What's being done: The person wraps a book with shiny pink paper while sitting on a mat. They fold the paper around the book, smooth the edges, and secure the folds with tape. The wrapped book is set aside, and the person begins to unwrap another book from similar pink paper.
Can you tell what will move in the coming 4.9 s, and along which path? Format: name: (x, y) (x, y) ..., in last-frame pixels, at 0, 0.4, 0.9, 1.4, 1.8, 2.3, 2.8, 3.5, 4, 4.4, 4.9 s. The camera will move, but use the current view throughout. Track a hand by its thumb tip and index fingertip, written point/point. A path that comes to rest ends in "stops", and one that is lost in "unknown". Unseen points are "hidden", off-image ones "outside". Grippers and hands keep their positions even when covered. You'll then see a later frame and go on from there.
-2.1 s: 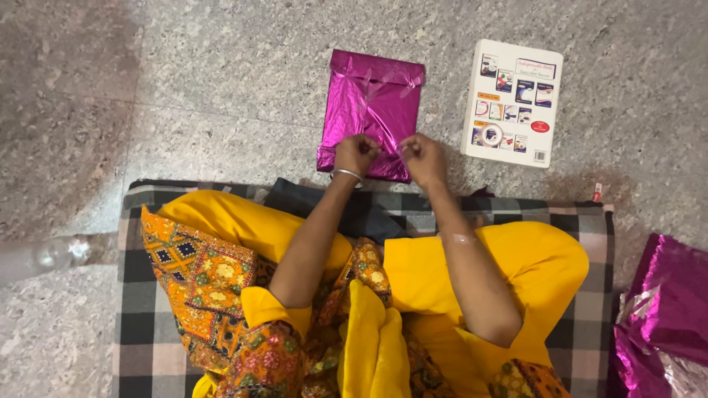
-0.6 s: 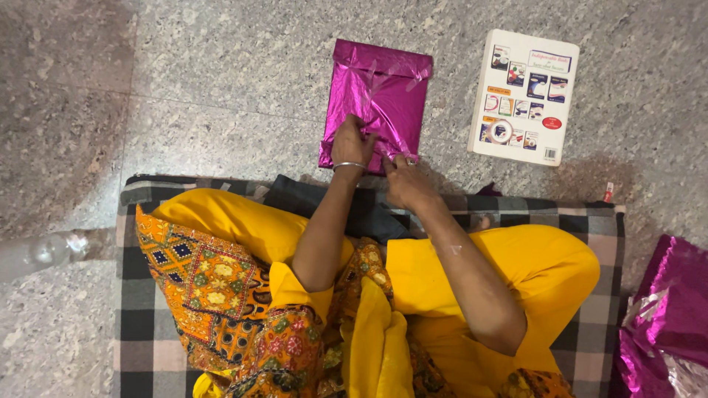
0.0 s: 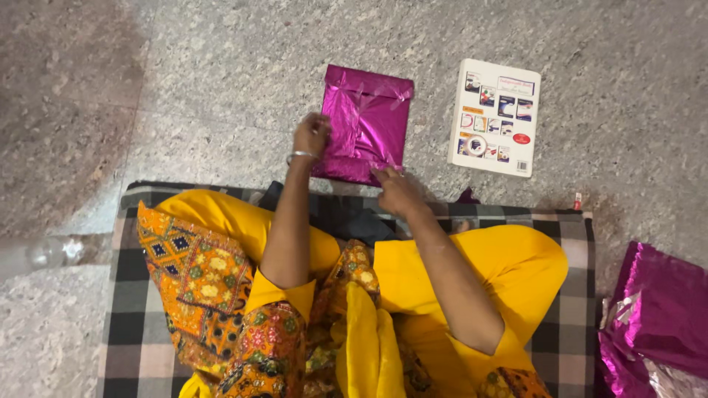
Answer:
strip of clear tape: (446, 237) (446, 237) (446, 237) (446, 237) (445, 230) (411, 205) (383, 162) (375, 168) (368, 170) stops
left hand: (327, 126)/(327, 121) (335, 170)/(324, 156) (371, 167)/(373, 161) (402, 196)/(405, 196) (425, 231)/(421, 236) (408, 214)/(400, 212) (381, 167)/(374, 166) (367, 169)/(365, 167) (359, 167)/(353, 165) (360, 168)/(348, 164) (355, 167)/(332, 162)
right hand: (383, 196)/(374, 166) (403, 182)/(389, 165) (393, 163)/(385, 153) (394, 157)/(387, 148) (396, 149)/(389, 140) (396, 150)/(390, 146) (402, 148)/(393, 152) (381, 170)/(376, 173) (373, 175)/(378, 176) (371, 172)/(379, 172) (372, 172)/(386, 172)

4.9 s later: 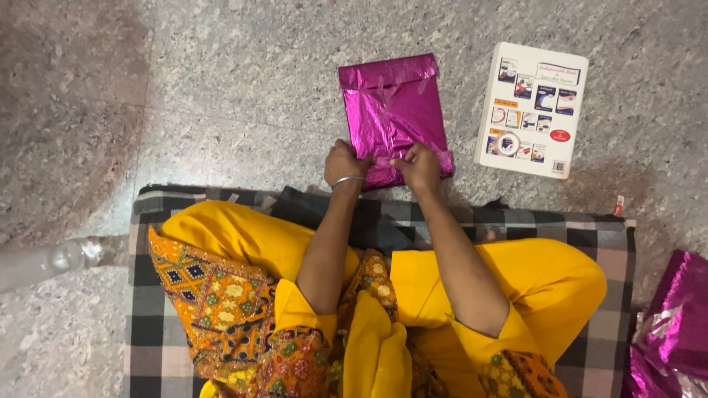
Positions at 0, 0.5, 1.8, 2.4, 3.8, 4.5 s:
book wrapped in shiny pink paper: (394, 122) (395, 120) (399, 142) stops
strip of clear tape: hidden hidden (470, 266) (470, 266) (470, 266) (486, 282)
left hand: (373, 157)/(348, 150) (346, 148)/(341, 154) (470, 345)/(478, 339) (460, 374)/(477, 357) (444, 284)/(456, 273) (472, 329)/(464, 323)
right hand: (391, 162)/(407, 162) (441, 146)/(447, 145) (517, 125)/(514, 102) (574, 250)/(573, 234) (515, 152)/(516, 140) (491, 173)/(490, 167)

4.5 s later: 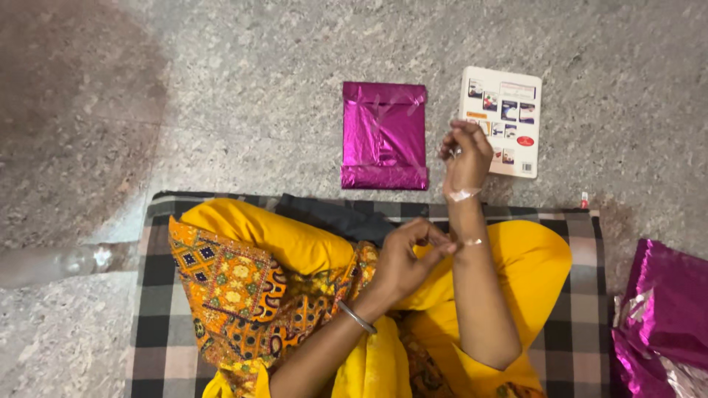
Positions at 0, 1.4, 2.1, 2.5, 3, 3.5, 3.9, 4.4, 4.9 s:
book wrapped in shiny pink paper: (384, 136) (384, 136) (384, 136) (384, 136) (378, 138) (381, 134) (384, 124) (370, 108) (371, 109)
strip of clear tape: (469, 243) (357, 179) (358, 172) (357, 178) (354, 185) (355, 180) (356, 167) hidden hidden
left hand: (450, 246)/(443, 243) (345, 169)/(342, 170) (350, 167)/(350, 169) (345, 167)/(345, 170) (342, 179)/(330, 176) (347, 174)/(334, 170) (339, 153)/(333, 153) (324, 144)/(320, 146) (342, 147)/(333, 147)
right hand: (457, 130)/(455, 125) (365, 170)/(359, 168) (364, 160)/(359, 160) (361, 169)/(360, 169) (374, 159)/(373, 161) (374, 154)/(373, 154) (385, 124)/(384, 128) (391, 123)/(391, 126) (397, 134)/(396, 136)

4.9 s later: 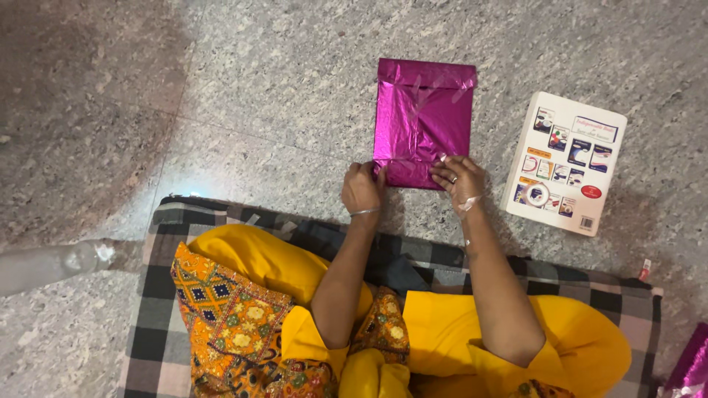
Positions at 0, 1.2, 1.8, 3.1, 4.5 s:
strip of clear tape: (469, 203) (375, 153) (377, 147) (391, 151) hidden
left hand: (384, 169)/(373, 165) (364, 153)/(366, 151) (376, 156)/(374, 158) (378, 154)/(373, 154) (383, 161)/(384, 161)
right hand: (449, 159)/(447, 160) (390, 166)/(387, 165) (384, 164)/(384, 158) (405, 164)/(413, 165) (470, 169)/(472, 170)

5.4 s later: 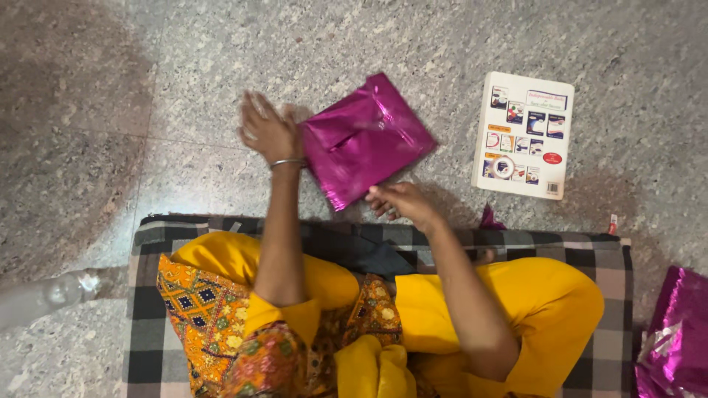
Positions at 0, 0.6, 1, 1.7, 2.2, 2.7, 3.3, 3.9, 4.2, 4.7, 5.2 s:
book wrapped in shiny pink paper: (365, 140) (353, 139) (354, 136) (380, 131) (382, 128) (380, 124) (379, 124) (375, 128) (373, 127) stops
left hand: (289, 109)/(257, 94) (299, 127)/(279, 104) (308, 141)/(298, 124) (328, 171)/(327, 164) (330, 164)/(327, 163) (326, 161)/(326, 159) (384, 183)/(390, 170) (372, 147)/(380, 117) (349, 149)/(355, 131) (348, 157)/(356, 135) (367, 162)/(372, 148)
right hand: (381, 189)/(379, 197) (396, 196)/(398, 199) (410, 174)/(409, 161) (428, 172)/(424, 164) (427, 166)/(431, 165) (430, 166)/(427, 160) (402, 176)/(400, 168) (389, 183)/(397, 134) (389, 183)/(380, 139) (393, 180)/(366, 158) (409, 168)/(404, 144)

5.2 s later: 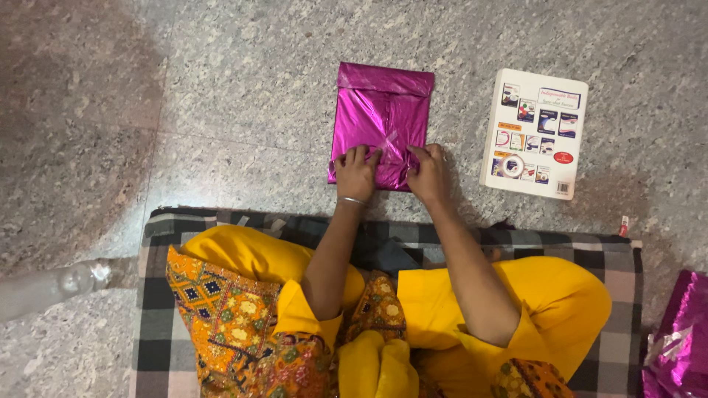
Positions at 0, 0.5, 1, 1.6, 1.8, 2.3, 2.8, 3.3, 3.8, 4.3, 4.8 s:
book wrapped in shiny pink paper: (381, 126) (384, 130) (387, 135) (389, 135) (390, 137) (395, 144) (393, 142) (393, 144) (392, 148) (394, 145) (401, 113)
left hand: (372, 165)/(378, 152) (362, 172)/(373, 154) (342, 187)/(340, 176) (337, 177)/(334, 171) (344, 179)/(337, 176) (341, 180)/(334, 179) (343, 179)/(336, 178) (342, 179)/(335, 178) (355, 181)/(354, 181) (354, 176)/(354, 167) (349, 169)/(353, 163)
right hand: (414, 171)/(410, 147) (429, 173)/(427, 151) (428, 191)/(419, 180) (433, 182)/(429, 173) (434, 181)/(433, 172) (431, 185)/(435, 187) (440, 184)/(438, 185) (429, 185)/(432, 190) (448, 175)/(454, 163) (449, 180)/(453, 171) (450, 171)/(466, 153)

